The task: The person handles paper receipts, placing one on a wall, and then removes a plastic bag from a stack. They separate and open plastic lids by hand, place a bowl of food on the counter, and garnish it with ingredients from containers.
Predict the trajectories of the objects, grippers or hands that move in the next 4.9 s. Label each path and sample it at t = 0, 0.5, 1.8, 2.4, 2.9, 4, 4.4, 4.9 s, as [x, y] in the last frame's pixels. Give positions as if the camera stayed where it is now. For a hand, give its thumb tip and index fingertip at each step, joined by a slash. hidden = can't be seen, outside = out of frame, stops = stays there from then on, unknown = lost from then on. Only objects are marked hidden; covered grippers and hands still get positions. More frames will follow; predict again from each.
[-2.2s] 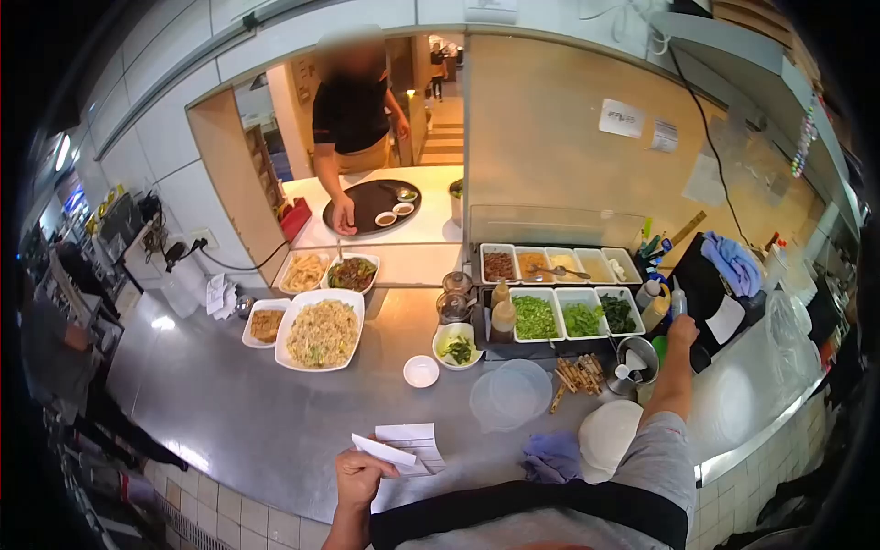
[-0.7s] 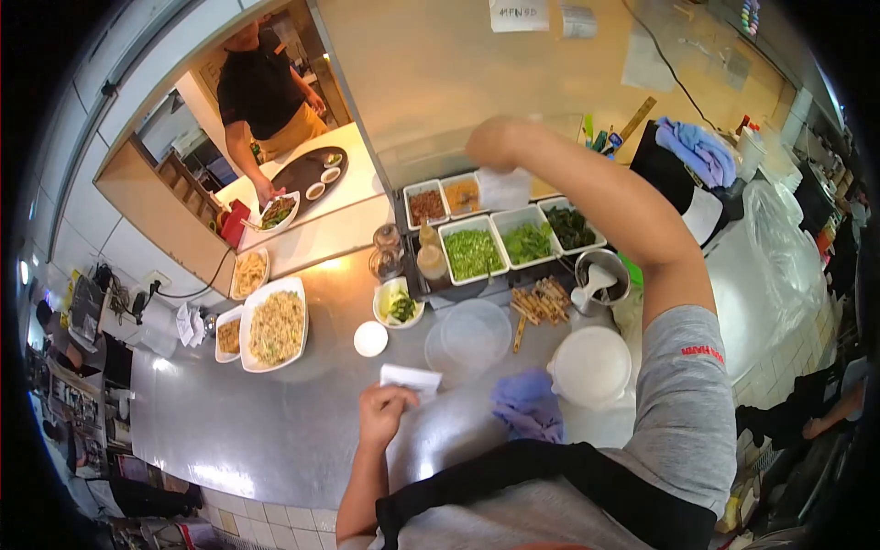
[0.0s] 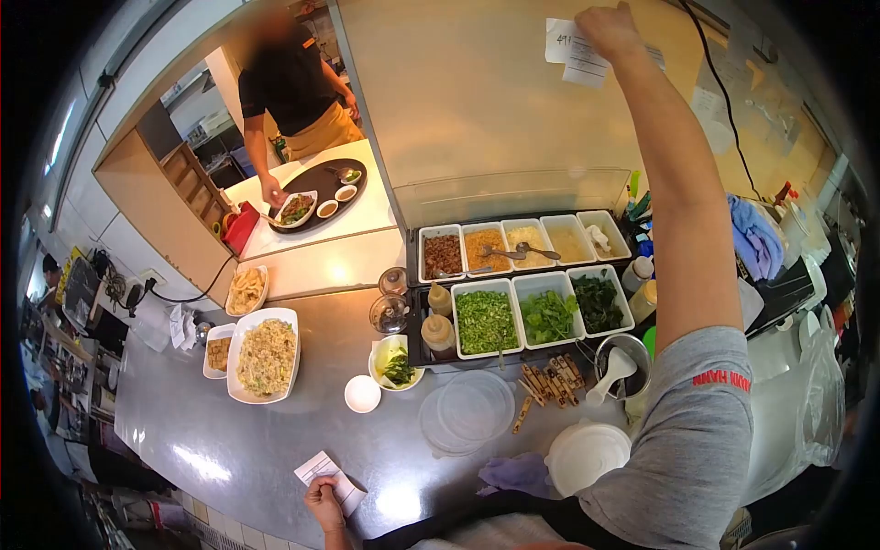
short white paper receipt: [586, 65] [585, 59] hidden [599, 53] stops
long white paper receipt: [330, 481] [330, 480] [336, 481] [337, 480] [336, 481] [388, 478] [425, 407] [537, 113]
left hand: [327, 484]/[334, 484] [328, 485]/[335, 485] [332, 487]/[335, 481] [331, 488]/[335, 482] [330, 488]/[334, 483] [379, 487]/[399, 484] [391, 484]/[401, 470] [322, 483]/[325, 477]
right hand: [592, 31]/[594, 34] [600, 27]/[593, 21] [679, 298]/[684, 296] [678, 298]/[680, 296] [679, 311]/[686, 302] [385, 473]/[345, 446] [423, 372]/[421, 363] [535, 78]/[535, 79]

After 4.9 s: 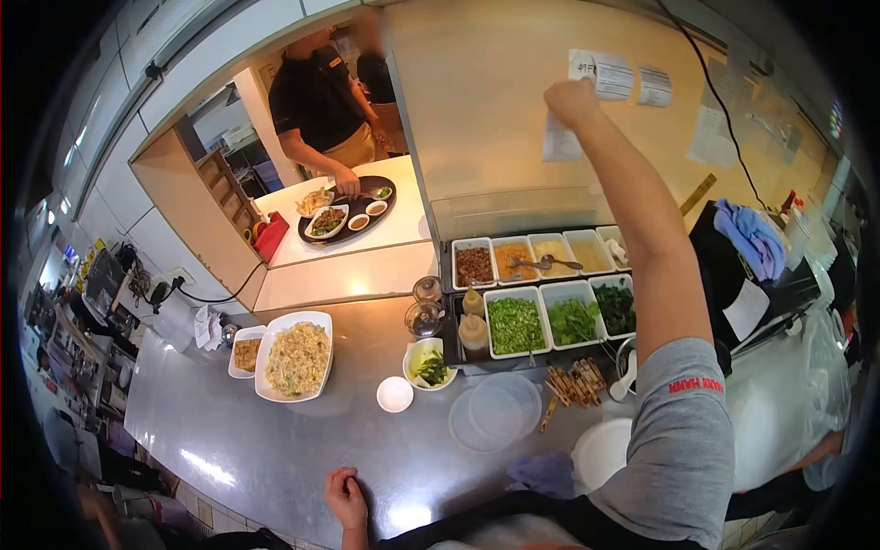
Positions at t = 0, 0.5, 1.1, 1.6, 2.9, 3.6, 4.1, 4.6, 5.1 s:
long white paper receipt: [561, 135] [568, 90] [564, 90] [571, 82] stops
small white paper receipt: hidden hidden hidden hidden [89, 263] [89, 263] [93, 249] [186, 383] [255, 475]
white printed order receipt: hidden hidden hidden hidden hidden [79, 283] [86, 265] [201, 413] [263, 493]
left hand: [349, 481]/[353, 475] [352, 480]/[354, 475] [352, 479]/[354, 474] [351, 482]/[352, 479] [120, 414]/[120, 393] [84, 291]/[85, 286] [82, 268]/[75, 267] [197, 421]/[198, 406] [246, 487]/[260, 477]
right hand: [559, 103]/[558, 104] [566, 46]/[563, 48] [564, 51]/[562, 43] [379, 352]/[383, 343] [414, 534]/[405, 533] [293, 499]/[283, 487] [265, 499]/[258, 485] [251, 487]/[248, 471] [264, 488]/[264, 481]

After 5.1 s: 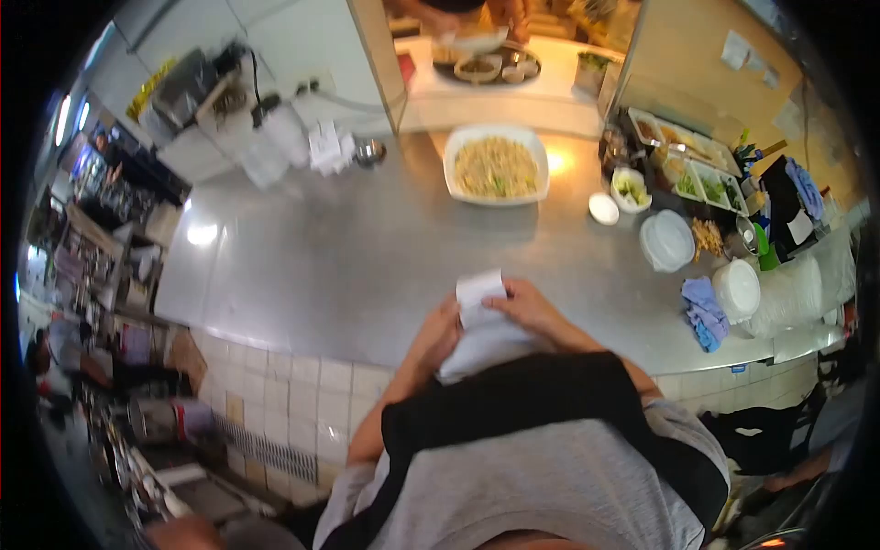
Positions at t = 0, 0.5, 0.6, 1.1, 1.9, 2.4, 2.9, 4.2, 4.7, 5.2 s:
small white paper receipt: [478, 283] [602, 261] [614, 254] [619, 257] [643, 262] [536, 247] [569, 229] [546, 255] [538, 268] [539, 269]
white printed order receipt: [480, 309] [602, 299] [613, 297] [623, 292] [640, 283] [539, 270] [568, 253] [553, 277] [545, 289] [546, 291]
left hand: [462, 302]/[475, 289] [590, 259]/[581, 241] [605, 254]/[600, 235] [617, 281]/[612, 243] [633, 262]/[627, 256] [527, 253]/[524, 255] [560, 233]/[553, 233] [539, 259]/[535, 259] [530, 274]/[525, 272] [532, 273]/[527, 272]
right hand: [484, 302]/[479, 294] [608, 300]/[595, 290] [618, 303]/[605, 293] [626, 291]/[616, 283] [713, 241]/[709, 233] [766, 214]/[765, 218] [757, 219]/[761, 222] [769, 221]/[769, 221] [768, 223]/[768, 223] [770, 226]/[771, 232]

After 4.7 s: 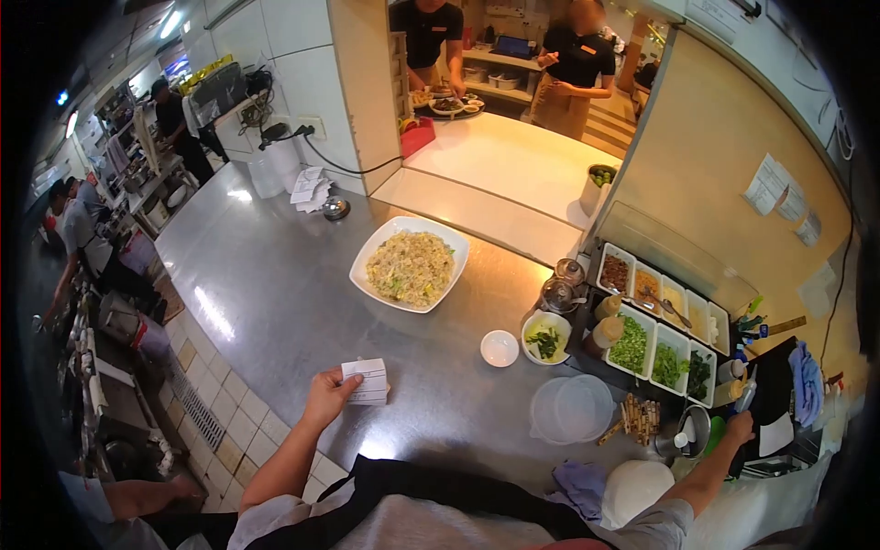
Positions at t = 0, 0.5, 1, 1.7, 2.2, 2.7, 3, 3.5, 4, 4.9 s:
small white paper receipt: [364, 377] [369, 378] [369, 387] [401, 450] [437, 458] [696, 260] [717, 203] [748, 160] [744, 156] hidden
white printed order receipt: [370, 399] [372, 400] [372, 410] [392, 467] [420, 474] [419, 412] [418, 407] [416, 406] [417, 407] [225, 452]
left hand: [358, 378]/[361, 374] [364, 378]/[367, 376] [363, 385]/[366, 381] [402, 437]/[416, 432] [424, 450]/[433, 444] [408, 410]/[412, 403] [406, 404]/[411, 398] [406, 402]/[411, 397] [407, 404]/[411, 398] [226, 468]/[216, 448]
right hand: [740, 417]/[741, 417] [745, 419]/[743, 426] [757, 407]/[757, 407] [407, 451]/[381, 409] [446, 453]/[457, 443] [708, 258]/[707, 256] [728, 186]/[725, 186] [763, 140]/[765, 138] [759, 154]/[763, 136] [231, 456]/[234, 451]

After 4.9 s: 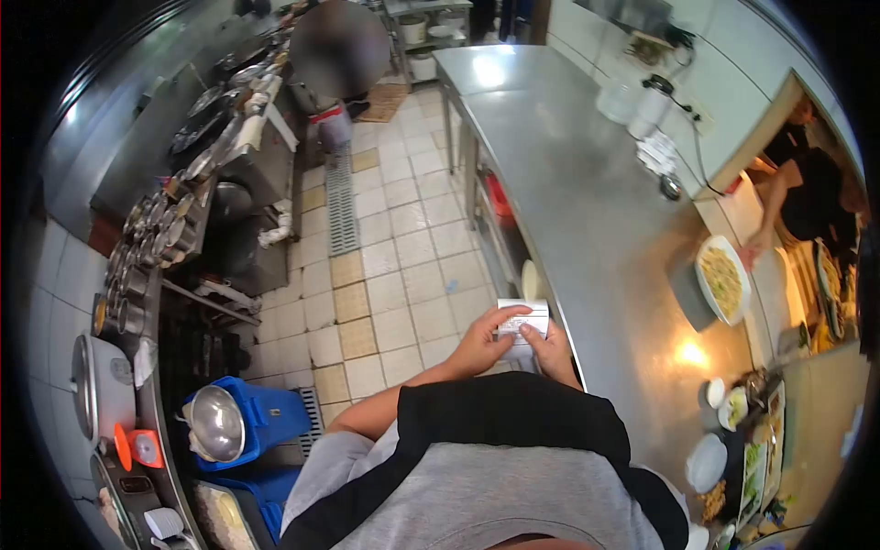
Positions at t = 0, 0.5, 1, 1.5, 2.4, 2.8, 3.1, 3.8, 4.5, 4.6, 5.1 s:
white printed order receipt: [523, 319] [423, 168] [356, 88] [393, 41] outside outside outside outside hidden hidden hidden
left hand: [513, 335]/[528, 311] [411, 173]/[410, 154] [342, 93]/[343, 92] [385, 42]/[389, 44] outside outside outside outside outside outside outside
right hand: [526, 327]/[520, 320] [434, 172]/[434, 170] [369, 76]/[366, 77] [403, 38]/[401, 37] outside outside outside outside outside [428, 13]/[429, 15] [393, 44]/[395, 45]

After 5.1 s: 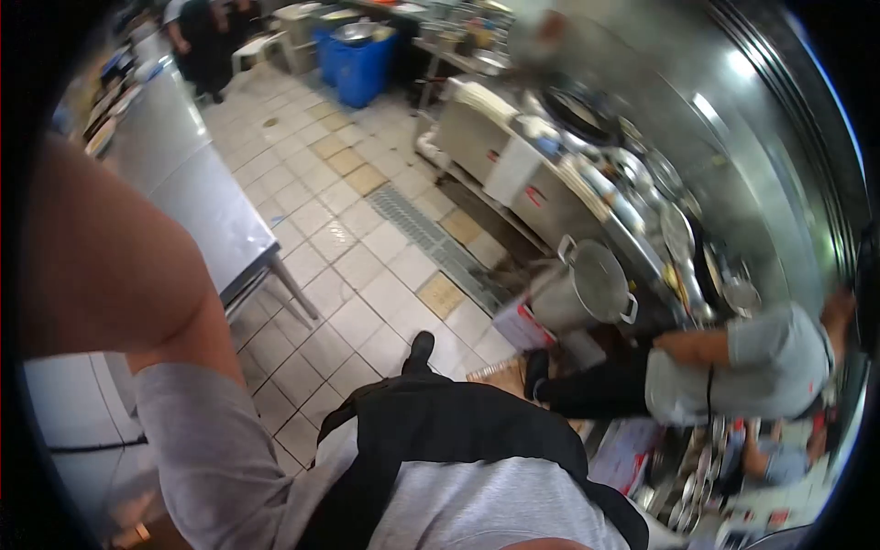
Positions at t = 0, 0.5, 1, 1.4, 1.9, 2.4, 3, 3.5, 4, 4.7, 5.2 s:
right hand: [524, 427]/[522, 432] [461, 206]/[461, 208] [324, 87]/[320, 78] outside unknown

